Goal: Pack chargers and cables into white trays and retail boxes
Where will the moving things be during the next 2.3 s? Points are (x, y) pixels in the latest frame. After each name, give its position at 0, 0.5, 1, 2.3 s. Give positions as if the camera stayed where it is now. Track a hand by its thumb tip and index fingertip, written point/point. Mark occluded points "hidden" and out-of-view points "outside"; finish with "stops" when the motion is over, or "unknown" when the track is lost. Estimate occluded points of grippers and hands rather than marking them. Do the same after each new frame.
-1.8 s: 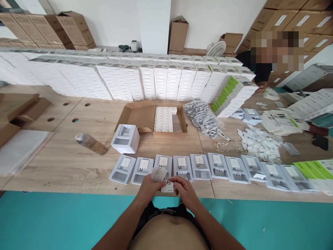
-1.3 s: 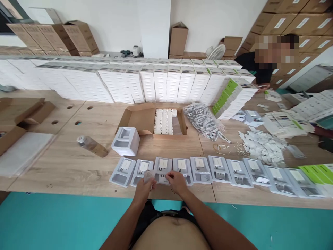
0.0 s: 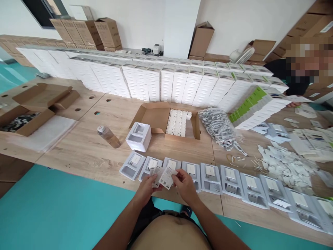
stack of small printed leaflets: (157, 176) (166, 179) (160, 177) (132, 171)
left hand: (158, 173)/(161, 174) (165, 173)/(169, 175) (163, 179)/(164, 177) (132, 169)/(136, 169)
right hand: (172, 175)/(171, 176) (176, 181)/(169, 179) (165, 181)/(167, 183) (138, 169)/(137, 169)

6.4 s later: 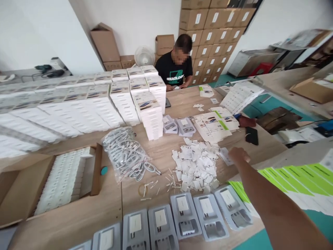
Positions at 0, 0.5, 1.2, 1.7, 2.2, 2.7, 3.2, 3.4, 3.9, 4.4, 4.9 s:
right hand: (229, 149)/(230, 150) (192, 157)/(192, 159) (127, 235)/(127, 239) outside outside outside outside outside outside outside outside

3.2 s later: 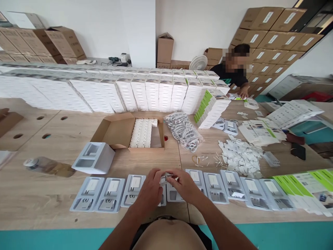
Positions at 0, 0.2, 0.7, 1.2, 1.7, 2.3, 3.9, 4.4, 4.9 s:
coiled white cable: (165, 178) (165, 181) (163, 181) (163, 182) (165, 185) (95, 208) (87, 200) stops
coiled white cable: hidden hidden hidden hidden hidden hidden (194, 147) (187, 166) (169, 179)
left hand: (158, 187)/(167, 173) (166, 187)/(170, 181) (161, 186)/(164, 188) (164, 190)/(166, 189) (162, 192)/(165, 191) (96, 213)/(97, 200) unknown
right hand: (170, 178)/(166, 171) (171, 178)/(167, 175) (171, 179)/(172, 183) (168, 177)/(168, 182) (167, 182)/(167, 171) (156, 199)/(154, 198) (195, 142)/(196, 143) (187, 171)/(187, 168) (179, 179)/(178, 176)

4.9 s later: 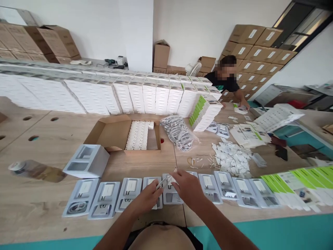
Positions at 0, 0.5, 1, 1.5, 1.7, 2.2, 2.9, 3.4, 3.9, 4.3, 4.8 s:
coiled white cable: (165, 181) (164, 185) (162, 185) (160, 190) (159, 191) (157, 186) (158, 189) (157, 186) (158, 185) (156, 187) (152, 198)
left hand: (164, 188)/(159, 191) (166, 192)/(162, 192) (163, 190)/(162, 190) (159, 186)/(160, 190) (160, 191)/(158, 198) (156, 189)/(155, 192) (158, 198)/(159, 195) (157, 199)/(160, 192) (158, 193)/(160, 188) (159, 190)/(159, 188) (154, 200)/(158, 199)
right hand: (176, 181)/(174, 178) (168, 178)/(169, 184) (169, 182)/(168, 171) (168, 185)/(161, 181) (168, 187)/(163, 186) (164, 186)/(165, 192) (162, 183)/(160, 187) (161, 182)/(159, 187) (162, 180)/(160, 181) (161, 182)/(161, 185) (159, 194)/(155, 193)

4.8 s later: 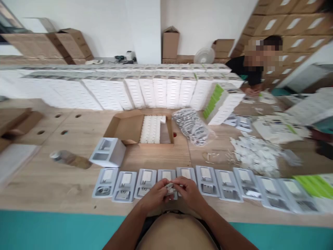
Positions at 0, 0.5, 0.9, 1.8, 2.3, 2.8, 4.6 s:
coiled white cable: (170, 187) (149, 196) (121, 196) stops
coiled white cable: hidden hidden hidden hidden hidden (214, 135) (203, 184)
left hand: (172, 190)/(176, 189) (127, 208)/(132, 196) (118, 211)/(125, 201) (112, 211)/(120, 204) (181, 173)/(186, 170) (217, 136)/(213, 136) unknown
right hand: (177, 184)/(172, 184) (154, 194)/(153, 194) (125, 200)/(125, 204) (142, 213)/(137, 214) (186, 208)/(181, 206) (257, 207)/(251, 209) (210, 180)/(209, 182)

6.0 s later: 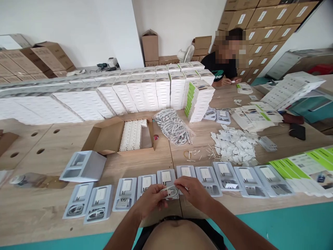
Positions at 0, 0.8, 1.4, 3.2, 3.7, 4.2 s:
coiled white cable: (171, 191) (167, 186) (160, 205) hidden hidden (126, 194)
coiled white cable: hidden hidden hidden hidden (185, 137) (188, 149)
left hand: (170, 190)/(171, 195) (166, 186)/(169, 187) (152, 208)/(153, 199) unknown
right hand: (178, 184)/(174, 187) (170, 182)/(170, 185) (165, 201)/(165, 206) (153, 198)/(150, 187) (186, 137)/(188, 136) (192, 152)/(188, 152)

